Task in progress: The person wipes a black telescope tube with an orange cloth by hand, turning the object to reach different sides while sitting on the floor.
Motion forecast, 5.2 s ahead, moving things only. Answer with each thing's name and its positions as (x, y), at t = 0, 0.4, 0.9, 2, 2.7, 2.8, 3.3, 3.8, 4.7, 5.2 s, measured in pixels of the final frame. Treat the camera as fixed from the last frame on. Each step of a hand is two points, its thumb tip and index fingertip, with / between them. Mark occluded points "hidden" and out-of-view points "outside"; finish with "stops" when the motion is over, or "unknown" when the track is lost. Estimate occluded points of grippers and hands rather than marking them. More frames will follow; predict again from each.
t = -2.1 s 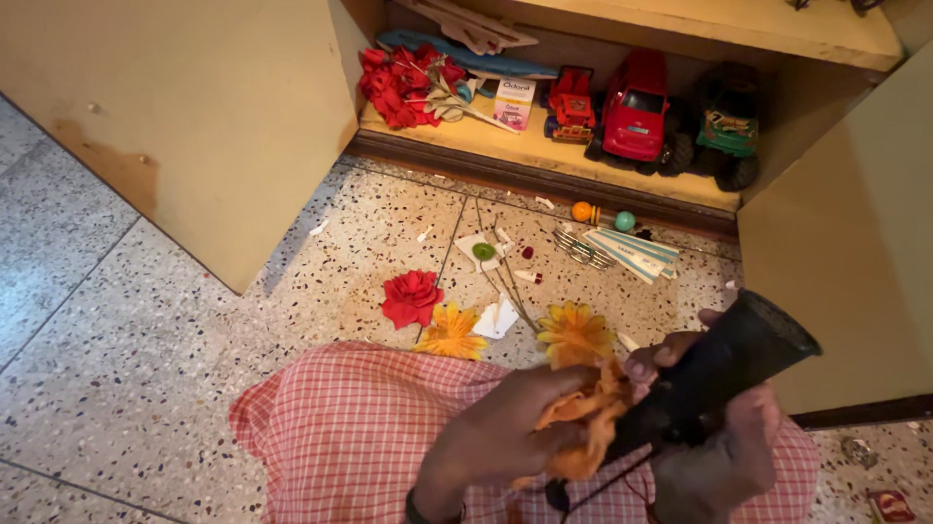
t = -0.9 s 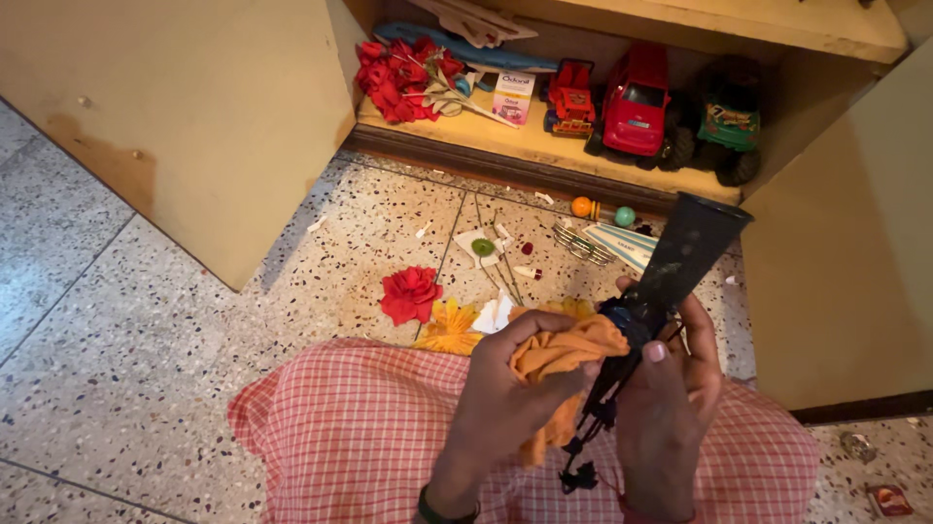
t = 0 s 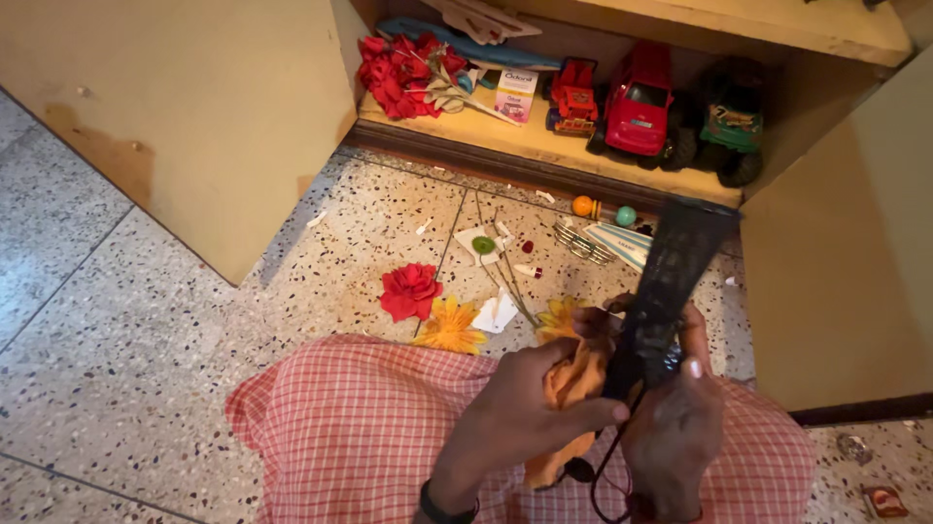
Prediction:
black flared tube with wire decorations: (649, 335) (608, 310) (652, 303) (640, 319) (614, 297) (618, 293) (653, 314) (681, 294) (646, 297) (642, 296)
orange cloth: (571, 393) (551, 368) (573, 367) (576, 377) (558, 348) (566, 343) (529, 337) (575, 350) (551, 331) (573, 359)
left hand: (620, 409)/(599, 373) (600, 376)/(576, 352) (590, 389)/(578, 351) (608, 393)/(590, 336) (579, 359)/(557, 333) (584, 356)/(556, 330) (552, 326)/(517, 290) (590, 369)/(564, 306) (551, 325)/(517, 286) (589, 372)/(572, 319)
right hand: (683, 347)/(659, 288) (619, 343)/(639, 279) (656, 335)/(641, 317) (634, 346)/(627, 331) (630, 354)/(613, 317) (623, 353)/(628, 306) (624, 338)/(618, 299) (636, 352)/(643, 305) (650, 323)/(613, 310) (609, 360)/(609, 303)

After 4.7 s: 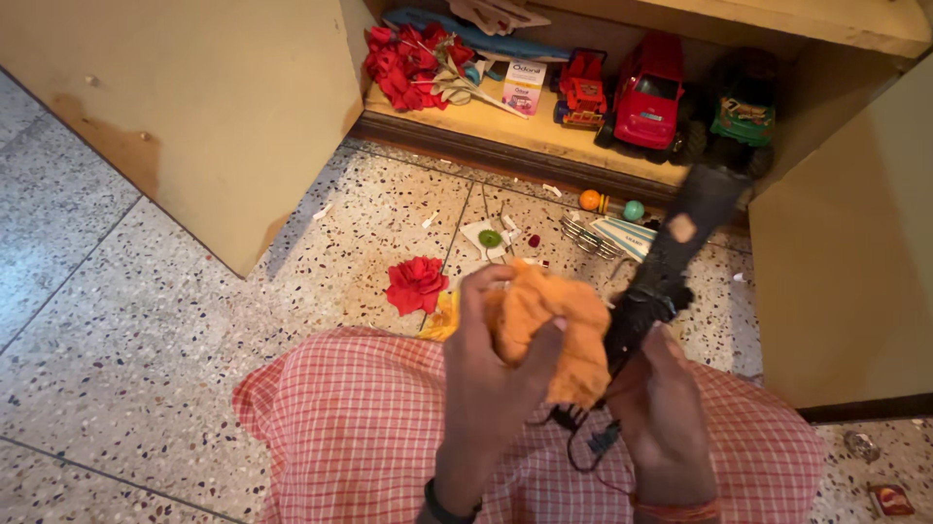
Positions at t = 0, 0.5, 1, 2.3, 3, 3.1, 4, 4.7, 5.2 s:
black flared tube with wire decorations: (650, 295) (646, 295) (663, 304) (655, 295) (603, 288) (587, 274) (633, 297) (650, 292) (633, 283)
orange cloth: (554, 329) (576, 358) (582, 374) (529, 342) (568, 352) (564, 344) (513, 313) (499, 324) (562, 324)
left hand: (554, 323)/(521, 283) (592, 371)/(576, 317) (600, 371)/(584, 319) (540, 334)/(549, 318) (589, 345)/(575, 318) (583, 343)/(565, 320) (531, 306)/(501, 278) (499, 306)/(490, 288) (607, 356)/(562, 313)
right hand: (653, 322)/(616, 308) (611, 358)/(613, 301) (622, 351)/(612, 302) (630, 359)/(620, 318) (613, 331)/(609, 309) (612, 329)/(594, 308) (619, 342)/(609, 304) (614, 358)/(613, 313) (620, 338)/(612, 303)

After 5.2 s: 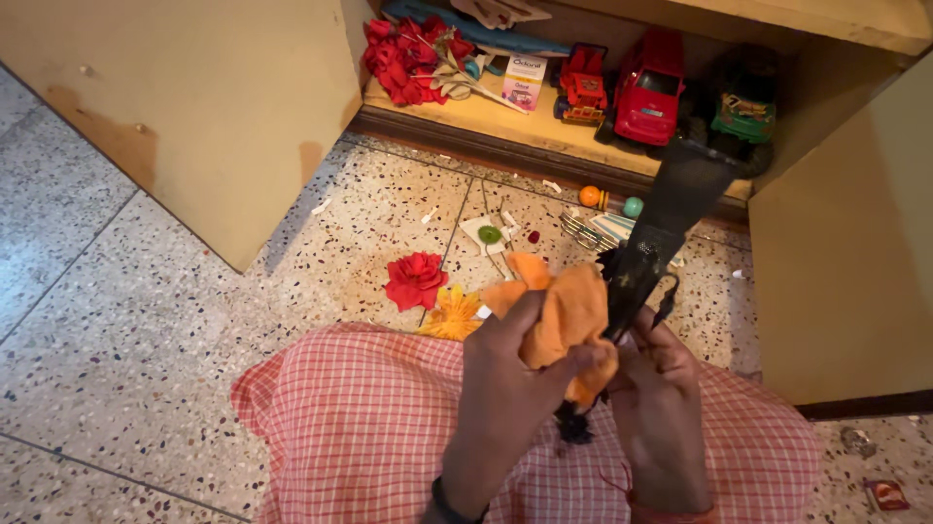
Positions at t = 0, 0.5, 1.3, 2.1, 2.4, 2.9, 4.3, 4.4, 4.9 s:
black flared tube with wire decorations: (636, 279) (616, 286) (625, 286) (634, 294) (652, 292) (624, 287) (615, 278) (622, 275) (611, 282)
orange cloth: (564, 320) (535, 311) (578, 348) (548, 345) (518, 329) (563, 352) (567, 353) (571, 351) (550, 328)
left hand: (609, 353)/(564, 310) (556, 312)/(530, 293) (591, 365)/(586, 342) (545, 327)/(531, 312) (522, 315)/(506, 305) (580, 330)/(568, 322) (587, 388)/(563, 291) (599, 379)/(571, 291) (573, 330)/(546, 305)
right hand: (623, 335)/(614, 299) (604, 323)/(598, 297) (625, 331)/(620, 288) (607, 345)/(616, 301) (634, 340)/(628, 284) (618, 337)/(610, 298) (607, 341)/(610, 311) (614, 342)/(617, 310) (593, 338)/(615, 317)

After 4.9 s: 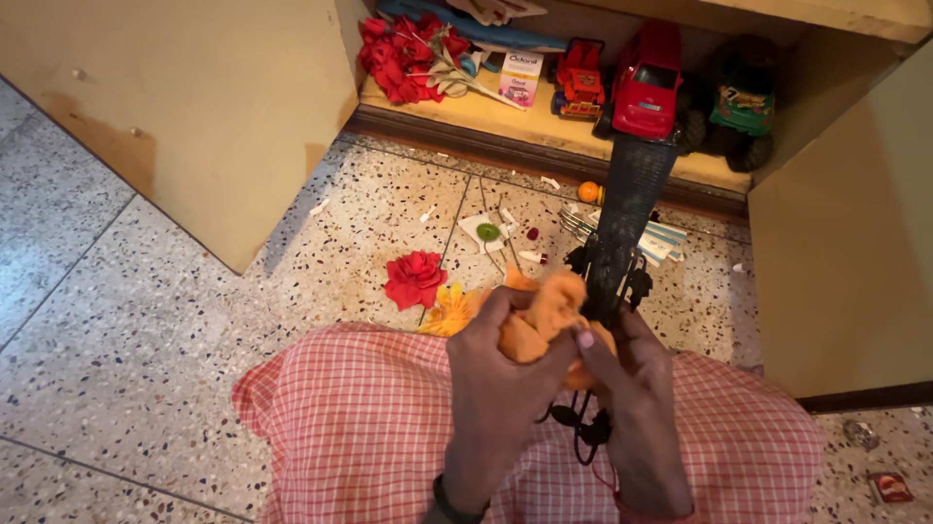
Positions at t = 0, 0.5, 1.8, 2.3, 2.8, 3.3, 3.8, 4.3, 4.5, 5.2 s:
black flared tube with wire decorations: (608, 277) (637, 279) (762, 334) (762, 342) (770, 354) (752, 348) (712, 341) (778, 366) (785, 376) (760, 328)
orange cloth: (547, 323) (552, 317) (511, 300) (560, 341) (513, 318) (568, 346) (570, 333) (559, 375) (559, 375) (495, 321)
left hand: (570, 325)/(543, 300) (566, 350)/(555, 309) (542, 325)/(512, 292) (574, 355)/(566, 324) (531, 346)/(520, 314) (577, 374)/(572, 336) (597, 364)/(578, 327) (588, 360)/(578, 363) (585, 350)/(571, 363) (513, 306)/(501, 295)
right hand: (590, 333)/(613, 311) (591, 343)/(602, 311) (715, 323)/(708, 326) (733, 334)/(706, 326) (742, 343)/(726, 336) (732, 341)/(713, 330) (734, 333)/(703, 330) (765, 351)/(733, 331) (759, 355)/(736, 335) (705, 319)/(698, 318)

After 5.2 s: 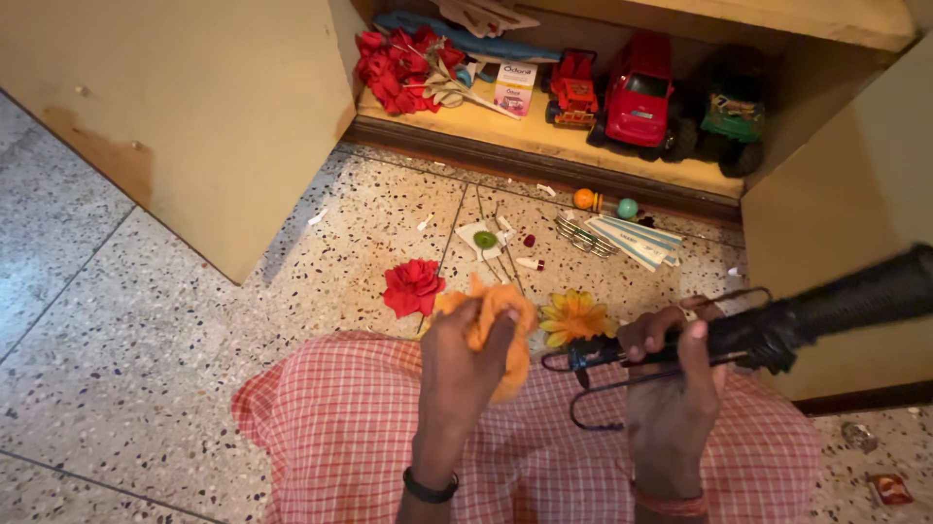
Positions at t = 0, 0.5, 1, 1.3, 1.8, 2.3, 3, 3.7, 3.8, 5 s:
black flared tube with wire decorations: (751, 332) (620, 319) (594, 343) (578, 350) (619, 318) (615, 329) (705, 295) (647, 288) (632, 286) (661, 289)
orange cloth: (493, 329) (519, 295) (491, 308) (476, 308) (363, 411) (405, 369) (622, 344) (583, 322) (508, 287) (613, 294)
left hand: (510, 313)/(498, 303) (573, 349)/(542, 281) (539, 338)/(521, 307) (525, 334)/(498, 304) (572, 354)/(508, 277) (590, 363)/(567, 301) (588, 379)/(570, 338) (573, 364)/(586, 325) (558, 366)/(550, 318) (603, 358)/(616, 305)
right hand: (697, 324)/(691, 323) (580, 343)/(594, 318) (575, 371)/(614, 288) (547, 432)/(565, 316) (586, 332)/(600, 302) (634, 318)/(634, 286) (667, 308)/(641, 284) (641, 302)/(617, 279) (640, 298)/(613, 271) (633, 320)/(603, 303)

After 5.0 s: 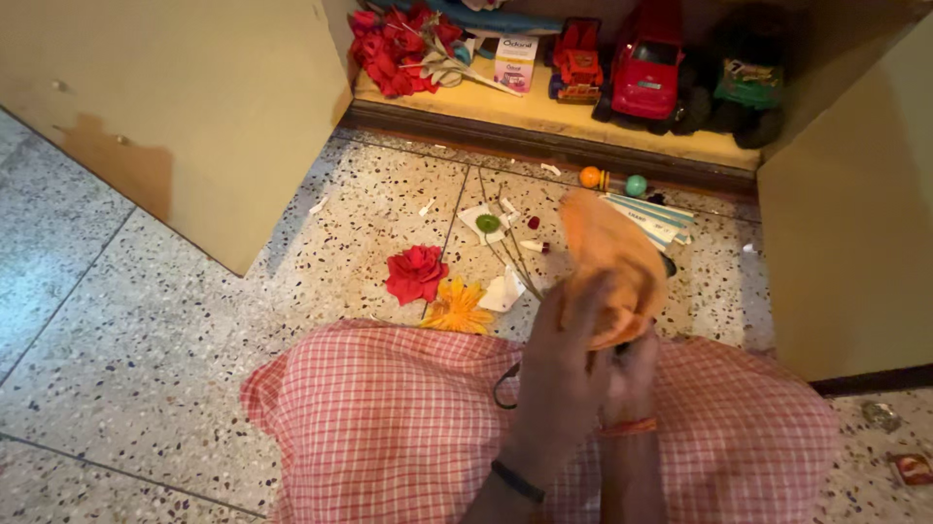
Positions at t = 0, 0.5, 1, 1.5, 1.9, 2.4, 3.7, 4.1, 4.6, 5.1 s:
black flared tube with wire decorations: (669, 268) (643, 266) (623, 297) (675, 294) (651, 268) (620, 314) (644, 305) (644, 312) (646, 326) (653, 287)
orange cloth: (615, 274) (598, 299) (562, 271) (619, 305) (603, 299) (565, 266) (545, 293) (505, 255) (547, 253) (593, 303)
left hand: (607, 340)/(619, 285) (578, 346)/(596, 302) (574, 323)/(553, 261) (599, 349)/(611, 285) (590, 348)/(602, 290) (581, 318)/(561, 263) (538, 310)/(526, 262) (517, 297)/(482, 250) (545, 318)/(537, 263) (574, 343)/(575, 288)
right hand: (640, 300)/(609, 284) (640, 291)/(611, 275) (640, 287)/(642, 302) (645, 291)/(642, 281) (668, 279)/(616, 268) (640, 284)/(626, 271) (687, 289)/(670, 282) (689, 288)/(675, 292) (686, 289)/(684, 293) (646, 291)/(638, 270)

